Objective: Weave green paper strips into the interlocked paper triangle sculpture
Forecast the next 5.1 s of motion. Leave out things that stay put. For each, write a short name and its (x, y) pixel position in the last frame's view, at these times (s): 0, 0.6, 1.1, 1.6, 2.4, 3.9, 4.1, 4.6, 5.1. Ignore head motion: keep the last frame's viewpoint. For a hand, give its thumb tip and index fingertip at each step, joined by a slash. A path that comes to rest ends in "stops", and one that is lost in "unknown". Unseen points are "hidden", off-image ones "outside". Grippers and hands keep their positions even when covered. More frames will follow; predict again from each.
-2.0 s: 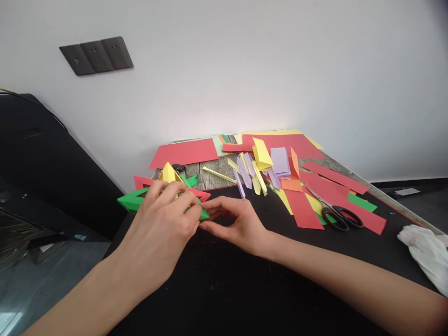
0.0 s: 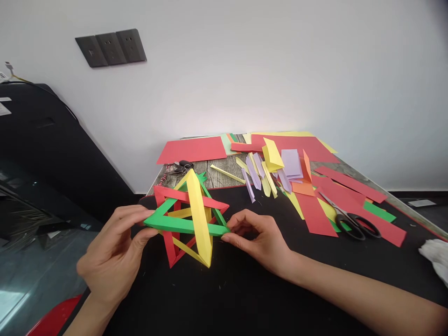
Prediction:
interlocked paper triangle sculpture: (188, 218) (197, 204) (201, 197) (201, 202) (201, 206) (198, 216) (198, 216) (200, 216) (200, 220)
left hand: (154, 226)/(153, 214) (168, 199)/(163, 184) (177, 186)/(171, 170) (173, 204)/(172, 186) (174, 210)/(173, 193) (169, 221)/(171, 206) (169, 221)/(172, 207) (173, 225)/(175, 210) (170, 225)/(182, 215)
right hand: (221, 237)/(230, 231) (238, 212)/(241, 208) (241, 208)/(245, 205) (234, 219)/(239, 214) (234, 219)/(237, 213) (224, 248)/(234, 244) (223, 250)/(232, 247) (228, 245)/(234, 244) (228, 254)/(232, 249)

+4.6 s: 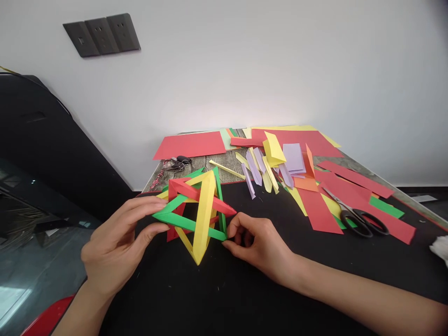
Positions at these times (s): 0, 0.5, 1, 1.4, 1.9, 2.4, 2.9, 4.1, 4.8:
left hand: (166, 223)/(167, 207) (163, 223)/(175, 213) (160, 220)/(172, 210) (162, 219)/(174, 209) (168, 222)/(177, 211) (165, 224)/(179, 217) (163, 223)/(177, 216) (163, 223)/(179, 220) (167, 222)/(181, 216)
right hand: (226, 244)/(233, 243) (226, 253)/(231, 248) (229, 252)/(231, 248) (230, 245)/(233, 243) (226, 251)/(232, 243) (226, 251)/(233, 245) (227, 249)/(232, 244) (226, 242)/(232, 235) (235, 230)/(240, 226)

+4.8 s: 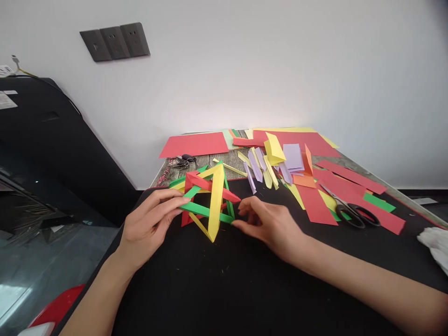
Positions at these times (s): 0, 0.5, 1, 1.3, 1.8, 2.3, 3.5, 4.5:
folded green paper strip: (185, 177) (185, 177) (185, 177) (185, 177) (185, 177) (187, 178) (268, 250) (214, 282)
folded green paper strip: hidden hidden hidden hidden hidden (186, 182) (254, 175) (254, 175)
left hand: (178, 208)/(191, 201) (181, 213)/(194, 205) (180, 213)/(194, 205) (177, 215)/(193, 206) (180, 215)/(192, 203) (191, 221)/(187, 199) (186, 332)/(157, 238) (226, 281)/(230, 289)
right hand: (238, 218)/(243, 214) (307, 180)/(311, 185) (244, 169)/(240, 172) (210, 160)/(212, 157) (199, 170)/(198, 168) (201, 169)/(201, 167) (312, 251)/(299, 245) (230, 275)/(240, 282)

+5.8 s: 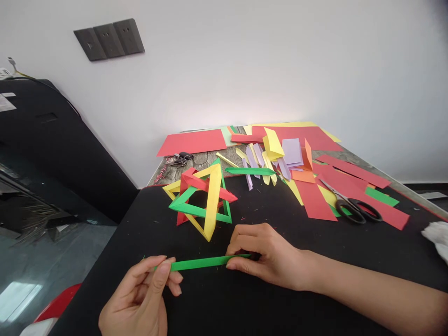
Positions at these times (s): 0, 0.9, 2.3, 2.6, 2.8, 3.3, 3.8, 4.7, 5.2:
interlocked paper triangle sculpture: (202, 198) (202, 198) (202, 198) (202, 198) (201, 198) (202, 201) (200, 198) (194, 194) (193, 193)
folded green paper strip: (206, 262) (211, 282) (257, 177) (263, 175) (258, 175) (257, 177) (256, 180) (271, 190) (257, 197)
left hand: (178, 260)/(165, 258) (210, 282)/(211, 286) (158, 217)/(145, 198) (153, 200)/(158, 175) (173, 217)/(172, 193) (185, 214)/(183, 197) (182, 205)/(184, 196) (168, 195)/(177, 188) (164, 192)/(177, 187)
right hand: (227, 267)/(227, 264) (218, 282)/(226, 285) (256, 215)/(252, 200) (262, 196)/(255, 195) (256, 195)/(245, 193) (248, 200)/(244, 194) (253, 192)/(243, 192) (257, 192)/(250, 186) (244, 200)/(236, 207)

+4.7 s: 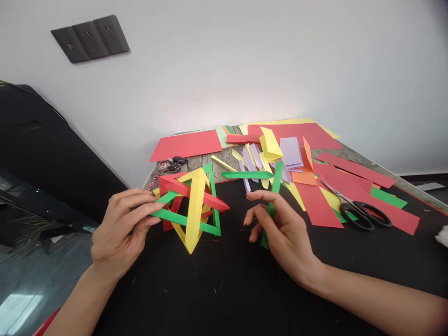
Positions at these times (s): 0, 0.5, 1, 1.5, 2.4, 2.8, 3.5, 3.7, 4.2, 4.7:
folded green paper strip: (272, 202) (257, 208) (258, 215) (256, 215) (252, 211) (239, 195) (240, 192) (243, 189) (240, 201) (242, 206)
left hand: (157, 213)/(165, 207) (152, 210)/(165, 206) (157, 212)/(162, 203) (150, 208)/(165, 202) (146, 206)/(161, 199) (145, 206)/(162, 200) (148, 209)/(161, 200) (148, 209)/(163, 199) (160, 216)/(166, 201) (163, 217)/(162, 201)
right hand: (257, 205)/(249, 197) (243, 212)/(234, 219) (239, 219)/(234, 217) (236, 223)/(232, 218) (229, 213)/(229, 204) (214, 203)/(217, 194) (216, 206)/(219, 195) (223, 210)/(219, 207) (225, 200)/(221, 194) (223, 209)/(224, 200)

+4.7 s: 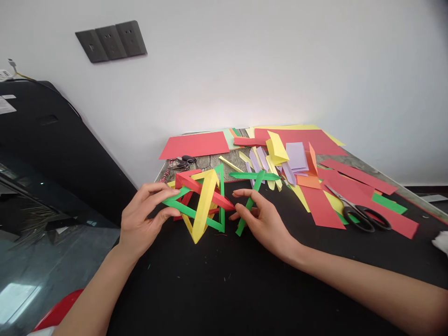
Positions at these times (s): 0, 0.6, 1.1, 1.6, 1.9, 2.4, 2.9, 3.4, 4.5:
interlocked paper triangle sculpture: (200, 202) (199, 195) (203, 199) (204, 196) (207, 197) (216, 198) (220, 199) stops
folded green paper strip: (251, 203) (241, 197) (241, 196) (240, 193) (248, 194) (257, 197) (260, 196) stops
left hand: (181, 207)/(182, 192) (178, 199)/(177, 183) (179, 209)/(174, 180) (182, 207)/(182, 189) (189, 217)/(187, 191) (190, 208)/(187, 192) (191, 202)/(189, 195) (190, 197)/(186, 193) (186, 215)/(199, 205)
right hand: (234, 204)/(233, 196) (224, 196)/(226, 188) (225, 199)/(226, 188) (224, 192)/(224, 183) (233, 190)/(230, 183) (241, 188)/(237, 186) (245, 194)/(241, 187) (244, 194)/(240, 189) (243, 195)/(242, 192)

